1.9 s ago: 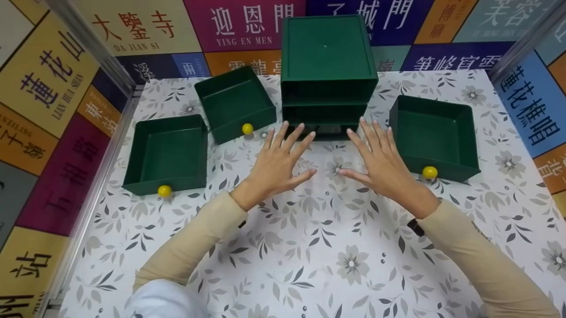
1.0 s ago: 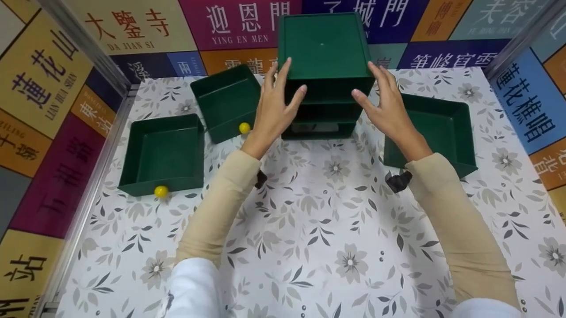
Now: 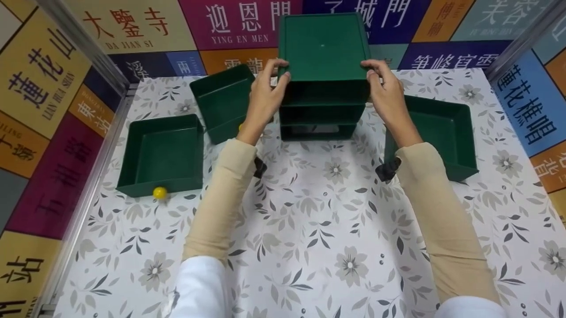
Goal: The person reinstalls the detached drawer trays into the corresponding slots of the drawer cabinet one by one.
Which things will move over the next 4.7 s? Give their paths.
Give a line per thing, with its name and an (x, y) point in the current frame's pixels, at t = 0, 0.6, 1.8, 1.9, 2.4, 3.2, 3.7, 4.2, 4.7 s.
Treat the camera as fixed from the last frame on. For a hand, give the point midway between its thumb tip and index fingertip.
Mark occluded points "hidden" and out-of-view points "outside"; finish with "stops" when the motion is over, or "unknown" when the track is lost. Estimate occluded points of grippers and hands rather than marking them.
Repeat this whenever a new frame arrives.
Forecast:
green drawer cabinet: (322, 77) (323, 79) (325, 94) (325, 95) (326, 102) stops
left hand: (294, 65) (294, 66) (294, 83) (294, 85) (293, 93) (293, 96) (243, 114) (162, 136) (124, 153)
right hand: (371, 62) (372, 66) (378, 86) (378, 88) (379, 96) stops

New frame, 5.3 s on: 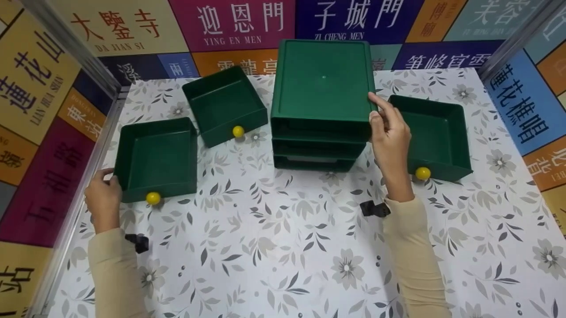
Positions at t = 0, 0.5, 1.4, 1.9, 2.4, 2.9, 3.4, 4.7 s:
green drawer tray with yellow knob: (157, 160) (162, 162) (166, 163) (168, 174) (173, 185) (203, 193) (228, 201) (278, 207)
left hand: (118, 168) (127, 173) (132, 180) (132, 193) (137, 205) (165, 210) (189, 216) (238, 214)

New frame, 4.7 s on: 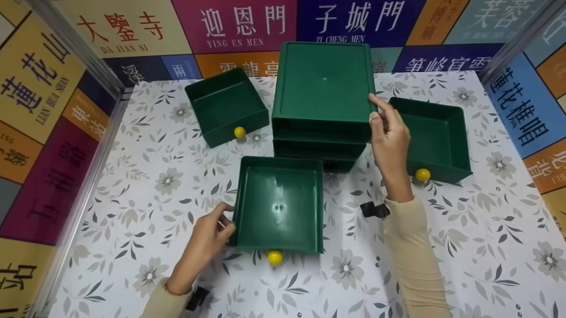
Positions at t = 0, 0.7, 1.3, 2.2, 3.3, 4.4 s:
green drawer tray with yellow knob: (279, 206) (297, 205) (308, 209) (309, 204) (312, 188) (313, 180)
left hand: (239, 213) (258, 209) (269, 210) (272, 206) (277, 189) (280, 172)

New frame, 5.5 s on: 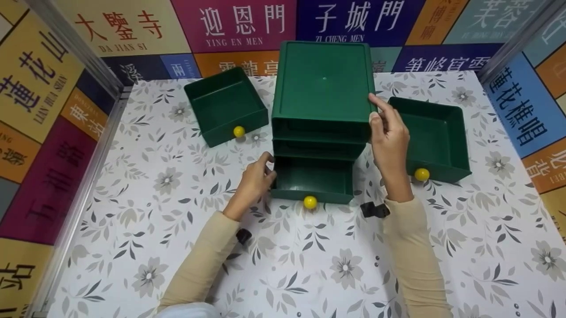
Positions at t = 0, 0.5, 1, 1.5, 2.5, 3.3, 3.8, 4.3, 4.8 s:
left hand: (280, 163) (283, 160) (317, 178) (330, 188) (329, 184) (331, 172) (331, 161) (330, 162) (320, 168)

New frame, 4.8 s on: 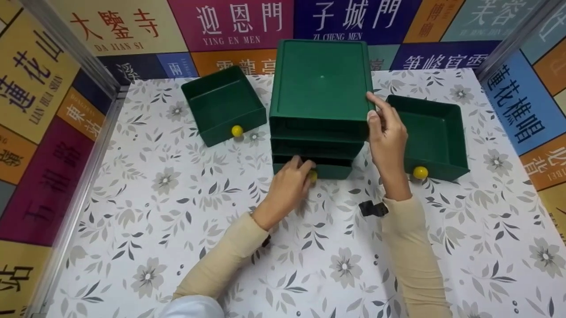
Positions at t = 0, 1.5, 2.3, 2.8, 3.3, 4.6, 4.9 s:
left hand: (318, 167) (315, 164) (315, 164) (292, 165) (239, 145) (204, 126) (205, 128)

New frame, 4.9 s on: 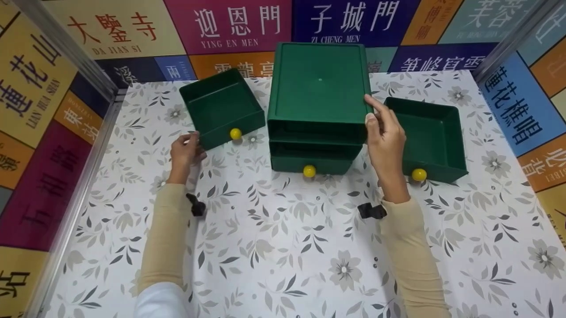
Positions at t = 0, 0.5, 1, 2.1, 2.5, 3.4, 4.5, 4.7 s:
green drawer tray with yellow knob: (222, 109) (223, 112) (222, 119) (215, 152) (214, 171) (243, 206) (303, 204) (305, 200)
left hand: (204, 131) (206, 133) (200, 138) (177, 175) (172, 199) (195, 232) (253, 210) (257, 207)

